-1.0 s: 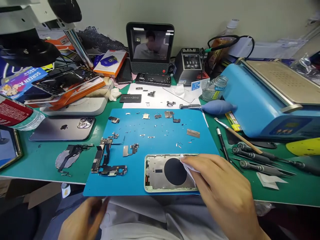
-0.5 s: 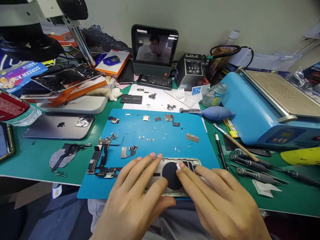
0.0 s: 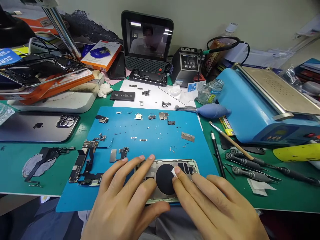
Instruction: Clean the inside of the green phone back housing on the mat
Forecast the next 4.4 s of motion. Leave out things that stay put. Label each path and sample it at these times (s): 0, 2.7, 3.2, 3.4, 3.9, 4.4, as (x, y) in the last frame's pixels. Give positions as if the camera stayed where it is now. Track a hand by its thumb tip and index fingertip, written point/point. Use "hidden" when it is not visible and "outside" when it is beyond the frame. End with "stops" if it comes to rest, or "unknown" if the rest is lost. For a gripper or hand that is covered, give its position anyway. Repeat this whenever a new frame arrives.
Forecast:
green phone back housing: (166, 180) hidden hidden hidden (175, 188) (175, 186)
small white cleaning wipe: (175, 172) hidden hidden hidden (241, 204) (212, 181)

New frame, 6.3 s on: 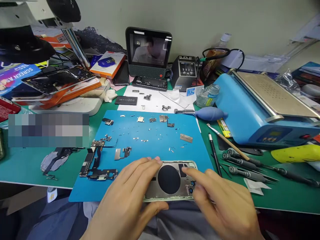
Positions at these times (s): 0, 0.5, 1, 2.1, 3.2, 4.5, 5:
left hand: (167, 198)/(160, 164) (165, 198)/(160, 164) (166, 199)/(160, 164) (165, 189)/(160, 163) (163, 190)/(160, 164) unknown
right hand: (201, 178)/(186, 172) (190, 173)/(177, 167) (192, 172)/(177, 168) (195, 173)/(177, 170) unknown

